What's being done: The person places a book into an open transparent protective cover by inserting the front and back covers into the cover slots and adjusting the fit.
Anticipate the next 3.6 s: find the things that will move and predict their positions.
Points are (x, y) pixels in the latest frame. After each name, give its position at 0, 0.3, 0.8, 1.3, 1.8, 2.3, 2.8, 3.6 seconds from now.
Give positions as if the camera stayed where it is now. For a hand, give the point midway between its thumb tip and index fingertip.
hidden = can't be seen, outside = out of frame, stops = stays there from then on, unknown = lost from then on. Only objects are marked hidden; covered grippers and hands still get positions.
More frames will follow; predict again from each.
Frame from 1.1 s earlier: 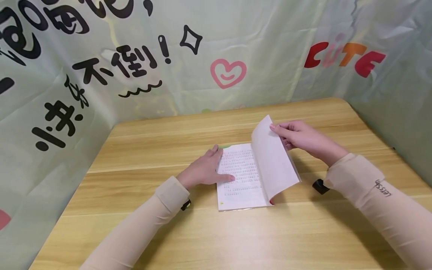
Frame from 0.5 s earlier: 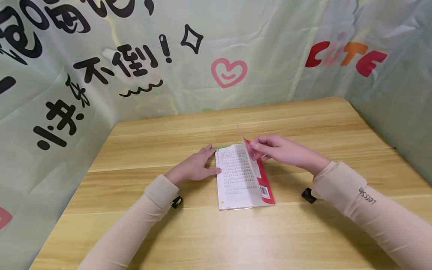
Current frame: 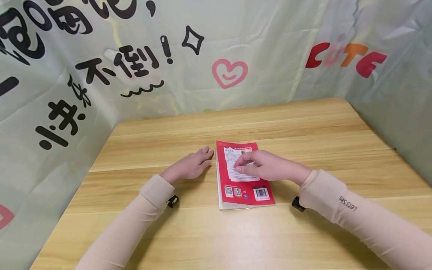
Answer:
red paperback book: (244, 174) (243, 175) (244, 174) (240, 168) (240, 167) (239, 166) (235, 166) (233, 168)
left hand: (216, 156) (214, 149) (224, 160) (221, 156) (222, 154) (222, 155) (235, 148) (245, 138)
right hand: (240, 171) (237, 181) (241, 192) (240, 182) (262, 177) (265, 184) (255, 185) (255, 186)

